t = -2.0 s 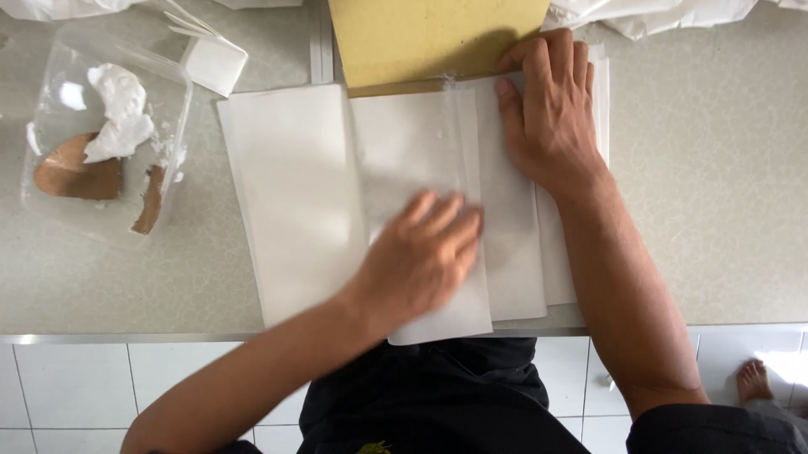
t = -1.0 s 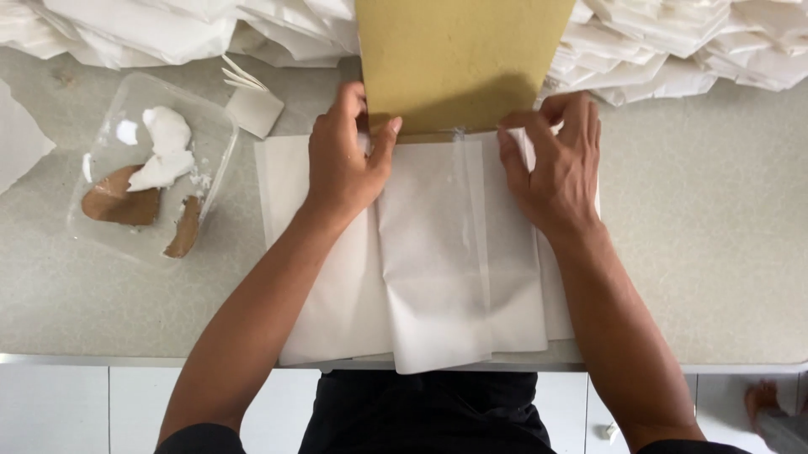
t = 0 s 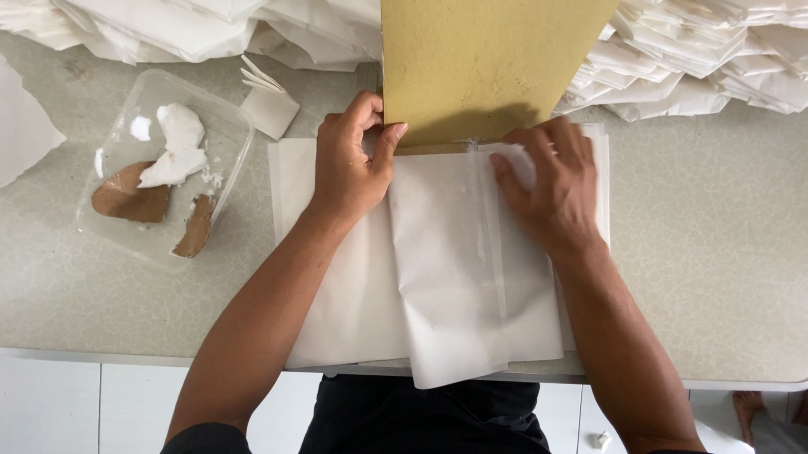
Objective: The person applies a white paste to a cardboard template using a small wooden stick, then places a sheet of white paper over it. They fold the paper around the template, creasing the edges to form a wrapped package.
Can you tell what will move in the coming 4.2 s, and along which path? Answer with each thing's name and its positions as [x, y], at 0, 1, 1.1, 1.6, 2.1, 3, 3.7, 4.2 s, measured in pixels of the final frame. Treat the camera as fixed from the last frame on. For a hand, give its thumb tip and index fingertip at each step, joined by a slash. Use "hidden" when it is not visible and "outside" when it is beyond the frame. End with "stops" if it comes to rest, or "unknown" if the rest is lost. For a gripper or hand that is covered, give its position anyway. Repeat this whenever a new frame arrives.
yellow cardboard template: [480, 69] [401, 46] [357, 62] [320, 361] [435, 353] [443, 403] [437, 397] [437, 383]
folded white paper sleeve: [475, 259] [476, 247] [499, 244] [574, 175] [513, 143] [448, 210] [445, 213] [445, 206]
left hand: [399, 123]/[388, 126] [311, 107]/[290, 48] [251, 100]/[293, 48] [344, 129]/[367, 158] [400, 191]/[388, 190] [365, 102]/[361, 120] [414, 153]/[411, 165] [482, 235]/[494, 228]
right hand: [497, 154]/[509, 143] [548, 68]/[541, 104] [532, 50]/[523, 83] [276, 225]/[330, 232] [357, 301]/[367, 288] [335, 360]/[350, 379] [342, 355]/[361, 347] [565, 169]/[526, 180]

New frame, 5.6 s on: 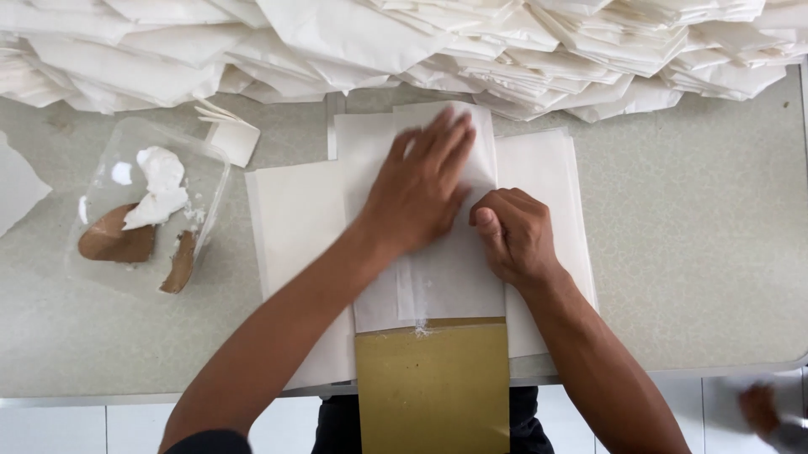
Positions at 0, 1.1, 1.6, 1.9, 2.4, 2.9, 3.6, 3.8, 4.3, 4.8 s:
left hand: [466, 185]/[474, 135] [462, 264]/[461, 210] [464, 263]/[462, 208] [465, 262]/[462, 209] [464, 262]/[460, 211] [463, 263]/[460, 213] stops
right hand: [485, 209]/[469, 218] [393, 109]/[392, 108] [392, 113]/[390, 111] [389, 126]/[383, 103] [394, 115]/[396, 115] [387, 119]/[385, 115] [374, 126]/[378, 122] [376, 116]/[373, 117] [369, 119]/[369, 119] [366, 122]/[366, 120]

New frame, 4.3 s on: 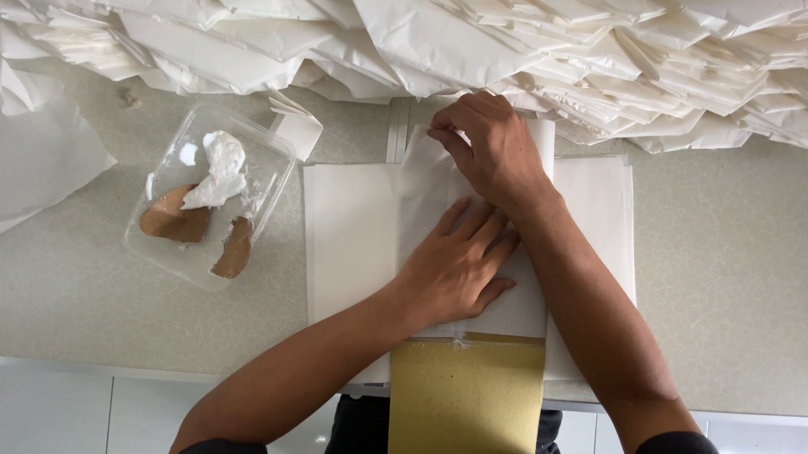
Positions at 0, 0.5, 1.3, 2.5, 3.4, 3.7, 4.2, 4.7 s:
left hand: [513, 283]/[517, 234] [514, 281]/[520, 235] [517, 283]/[518, 229] [514, 280]/[523, 231] [480, 208]/[467, 164] [474, 190]/[460, 145] [445, 149]/[437, 120] [439, 137]/[441, 136]
right hand: [437, 129]/[437, 129] [435, 132]/[435, 130] [456, 138]/[458, 114] [455, 132]/[453, 117] [479, 106]/[466, 98] [479, 111]/[466, 101] [481, 128]/[473, 104] [482, 133]/[474, 114]

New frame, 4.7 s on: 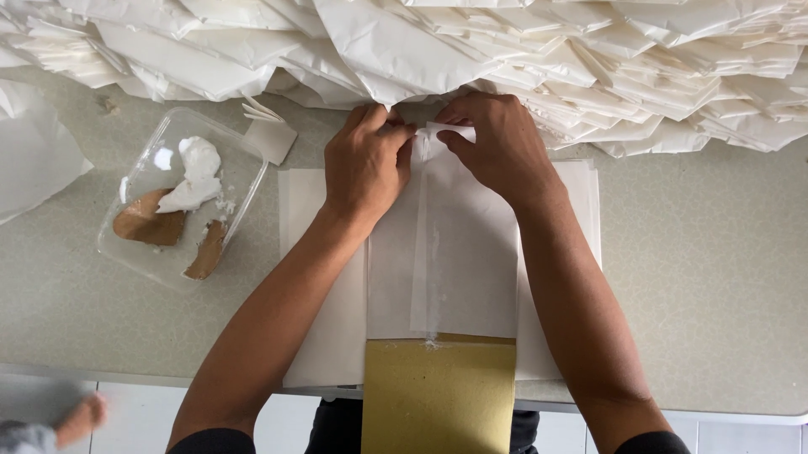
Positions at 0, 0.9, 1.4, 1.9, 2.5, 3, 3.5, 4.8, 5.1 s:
right hand: [446, 136]/[438, 118] [459, 138]/[447, 124] [451, 139]/[444, 129] [449, 143]/[442, 130] [437, 145]/[432, 131] [427, 142]/[424, 135] [428, 138]/[428, 136] [437, 150]/[430, 139] [440, 155]/[437, 143]

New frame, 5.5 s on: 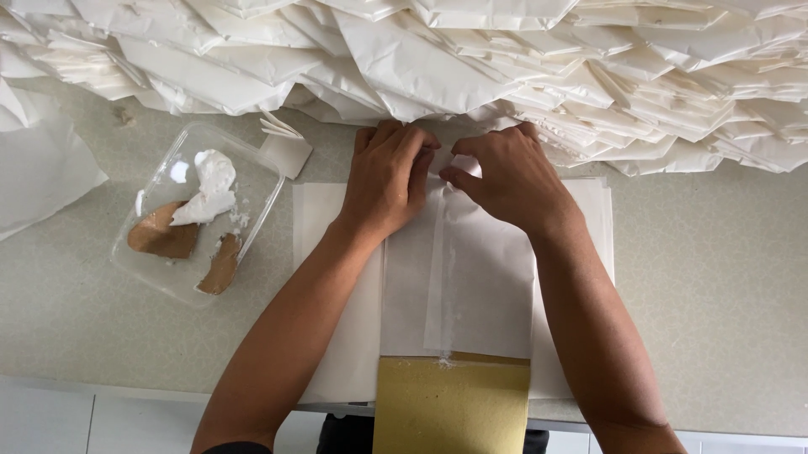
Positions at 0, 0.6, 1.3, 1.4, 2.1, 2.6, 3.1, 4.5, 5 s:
left hand: [426, 152]/[435, 149] [432, 168]/[442, 138] [433, 169]/[436, 162] [432, 169]/[436, 163] [429, 173]/[438, 161] [438, 178]/[436, 175] [445, 170]/[439, 160] [425, 161]/[437, 143] [426, 160]/[436, 145]
right hand: [447, 178]/[452, 168] [441, 160]/[445, 154] [460, 159]/[460, 142] [458, 157]/[459, 143] [457, 150]/[449, 145] [459, 143]/[452, 137] [458, 142]/[453, 135] [464, 157]/[453, 136] [473, 160]/[463, 148]

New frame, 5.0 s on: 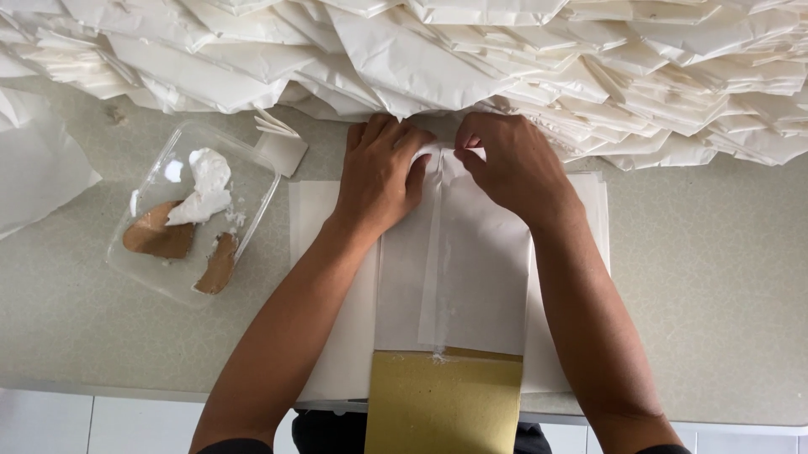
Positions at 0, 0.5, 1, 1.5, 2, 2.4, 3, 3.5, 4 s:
left hand: [423, 158]/[432, 143] [421, 155]/[432, 144] [422, 156]/[431, 136] [438, 161]/[436, 124] [426, 159]/[436, 126] [422, 159]/[431, 133] [408, 152]/[423, 133] [395, 140]/[407, 137] [418, 169]/[402, 196]
right hand: [469, 157]/[460, 145] [444, 155]/[441, 145] [441, 153]/[439, 146] [448, 147]/[447, 140] [446, 167]/[444, 134] [449, 175]/[447, 142] [440, 181]/[442, 147] [431, 210]/[425, 163] [450, 201]/[437, 169]

